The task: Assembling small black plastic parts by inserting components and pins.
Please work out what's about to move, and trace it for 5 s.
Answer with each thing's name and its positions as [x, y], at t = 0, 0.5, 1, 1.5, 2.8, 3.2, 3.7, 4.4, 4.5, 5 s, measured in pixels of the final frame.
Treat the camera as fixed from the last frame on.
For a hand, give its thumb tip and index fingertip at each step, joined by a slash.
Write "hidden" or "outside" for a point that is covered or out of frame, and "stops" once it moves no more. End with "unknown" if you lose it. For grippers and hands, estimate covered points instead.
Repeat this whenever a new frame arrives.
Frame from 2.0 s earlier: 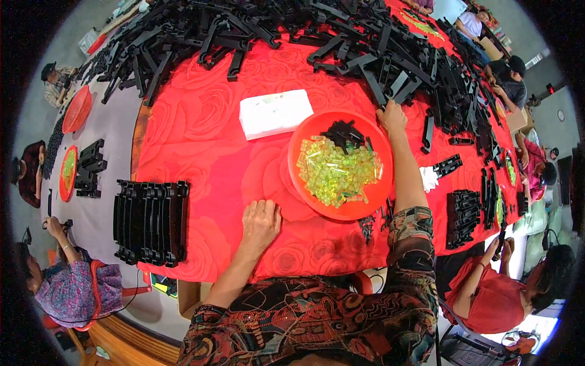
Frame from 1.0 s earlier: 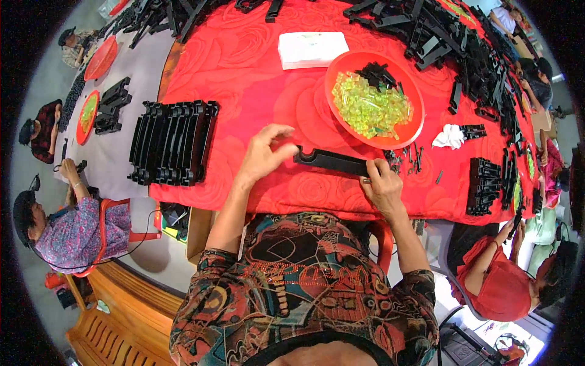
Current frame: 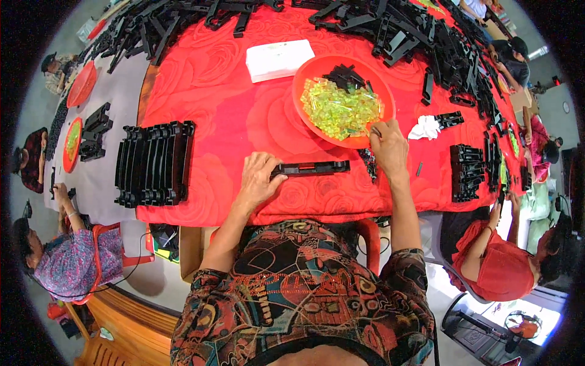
small yellow-green vial: hidden hidden [365, 130] hidden [309, 175] stops
small metal hand tool: [376, 132] [364, 135] [373, 151] [369, 130] [330, 182] [325, 183] [322, 184] [315, 184] [315, 184] [312, 188]
left hand: [283, 177]/[277, 163] [285, 176]/[279, 163] [286, 180]/[281, 166] [284, 180]/[278, 167] [298, 188]/[300, 177] stops
right hand: [374, 131]/[378, 129] [360, 138]/[371, 138] [375, 153]/[371, 137] [370, 132]/[372, 126] [319, 175]/[323, 174] [319, 177]/[322, 174] [319, 182]/[322, 174] [314, 185]/[317, 174] [314, 185]/[317, 175] [313, 191]/[309, 176]

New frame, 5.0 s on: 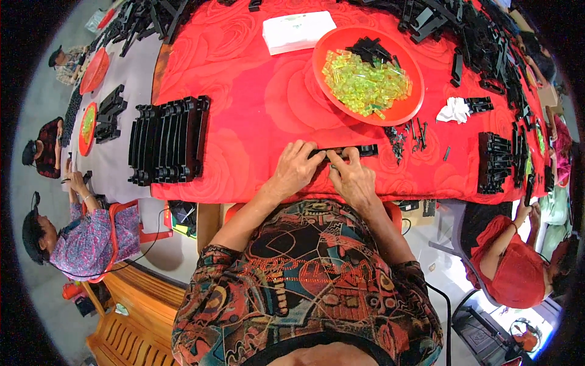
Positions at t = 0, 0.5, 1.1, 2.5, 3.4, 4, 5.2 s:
long black plastic frame: [336, 153] [336, 153] [336, 154] [341, 156] [350, 155] [332, 157] [332, 157]
small metal hand tool: [334, 167] [335, 164] [337, 161] [366, 166] [387, 155] [419, 67] hidden
left hand: [315, 163]/[322, 152] [313, 164]/[321, 156] [316, 162]/[325, 152] [320, 162]/[334, 153] [322, 163]/[326, 155] [285, 125]/[281, 121] [283, 123]/[280, 122]
right hand: [334, 169]/[331, 153] [333, 171]/[331, 155] [341, 166]/[339, 151] [356, 157]/[355, 154] [378, 145]/[376, 142] [412, 66]/[420, 65] [421, 70]/[421, 77]

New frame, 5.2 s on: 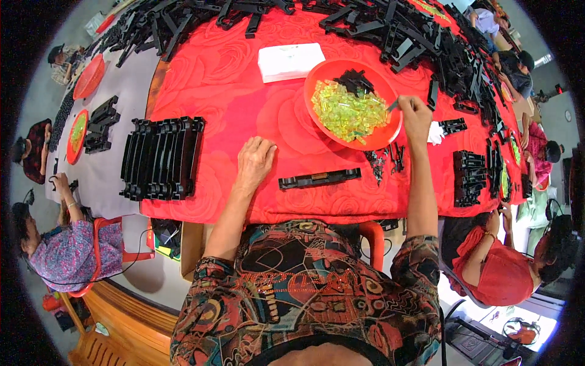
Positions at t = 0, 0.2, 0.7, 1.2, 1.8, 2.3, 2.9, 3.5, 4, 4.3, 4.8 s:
small black plastic cover strip: [393, 105] [363, 142] [332, 163] [334, 180] [325, 194] [324, 196] [318, 178] stops
small metal hand tool: hidden hidden hidden [338, 213] [347, 193] [348, 198] [344, 177] [338, 178] stops
left hand: [273, 146]/[271, 145] [297, 154]/[295, 152] [326, 172]/[324, 169] [327, 182]/[327, 179] [319, 196]/[318, 200] [316, 198]/[315, 203] [304, 193]/[307, 179] [303, 190]/[301, 179] [305, 190]/[313, 177] stops
right hand: [401, 98]/[401, 104] [371, 132]/[368, 138] [341, 156]/[335, 166] [338, 175]/[333, 181] [333, 187]/[336, 194] [332, 195]/[334, 197] [329, 174]/[335, 183] [327, 173]/[335, 176] stops

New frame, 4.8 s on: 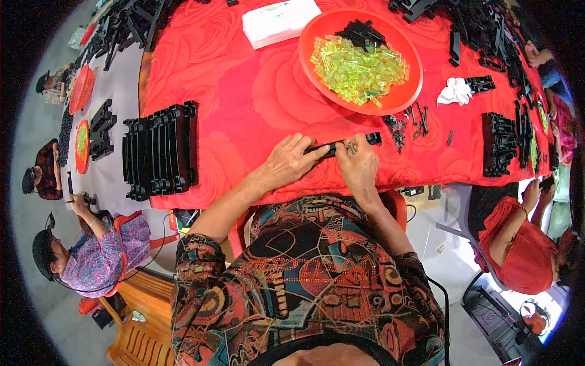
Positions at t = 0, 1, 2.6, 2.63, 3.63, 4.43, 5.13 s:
small metal hand tool: [352, 148] [355, 146] [389, 147] [385, 147] [367, 145] [355, 140] [354, 141]
left hand: [314, 160]/[327, 149] [316, 160]/[327, 147] [310, 153]/[320, 143] [309, 152]/[319, 143] [323, 160]/[331, 148] [318, 152]/[316, 149] [338, 166]/[338, 149]
right hand: [340, 145]/[349, 145] [341, 143]/[348, 146] [377, 134]/[373, 134] [373, 135]/[372, 133] [356, 142]/[363, 142] [347, 141]/[359, 140] [345, 143]/[357, 142]

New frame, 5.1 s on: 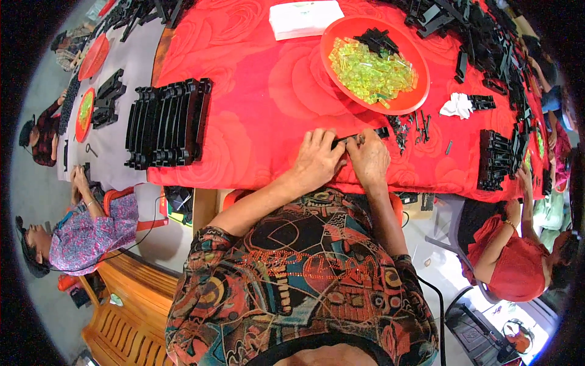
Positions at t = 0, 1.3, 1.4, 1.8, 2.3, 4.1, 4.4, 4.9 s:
long black plastic frame: [346, 142] [319, 135] [320, 134] [328, 148] [325, 150] stops
small metal hand tool: [359, 139] [347, 166] [352, 166] [382, 175] [350, 147] [342, 147] stops
left hand: [342, 161]/[344, 143] [324, 146]/[309, 147] [315, 145]/[303, 147] [312, 147]/[310, 143] [318, 160]/[326, 149] stops
right hand: [351, 140]/[362, 141] [337, 166]/[344, 167] [338, 164]/[342, 166] [414, 155]/[403, 146] [386, 121]/[373, 121] [380, 121]/[363, 126] [380, 120]/[363, 124] [384, 121]/[366, 121]

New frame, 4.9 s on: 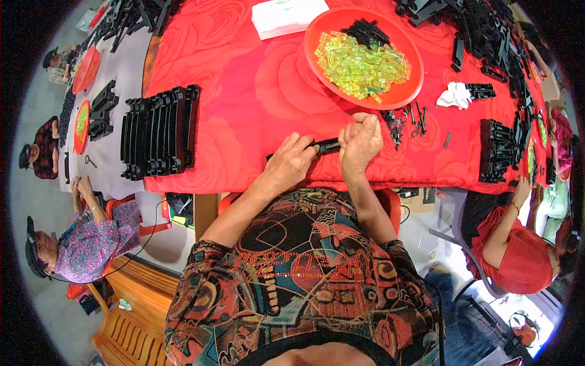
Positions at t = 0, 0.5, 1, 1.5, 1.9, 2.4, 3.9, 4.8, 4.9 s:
long black plastic frame: [314, 149] [315, 149] [314, 150] [315, 150] [315, 149] [314, 150] [305, 154] [306, 138] [308, 137]
small metal hand tool: [335, 146] [333, 146] [332, 147] [332, 147] [336, 146] [332, 147] [363, 167] hidden hidden
left hand: [309, 156]/[315, 147] [309, 157]/[314, 149] [309, 157]/[312, 150] [309, 156]/[313, 149] [309, 157]/[314, 148] [309, 157]/[312, 148] [309, 128]/[313, 121] [285, 115]/[299, 100] [287, 119]/[296, 104]
right hand: [376, 115]/[357, 117] [371, 114]/[353, 118] [365, 111]/[348, 118] [368, 118]/[350, 122] [374, 119]/[356, 122] [366, 115]/[350, 120] [378, 135]/[372, 135] [336, 155]/[345, 144] [359, 146]/[361, 141]

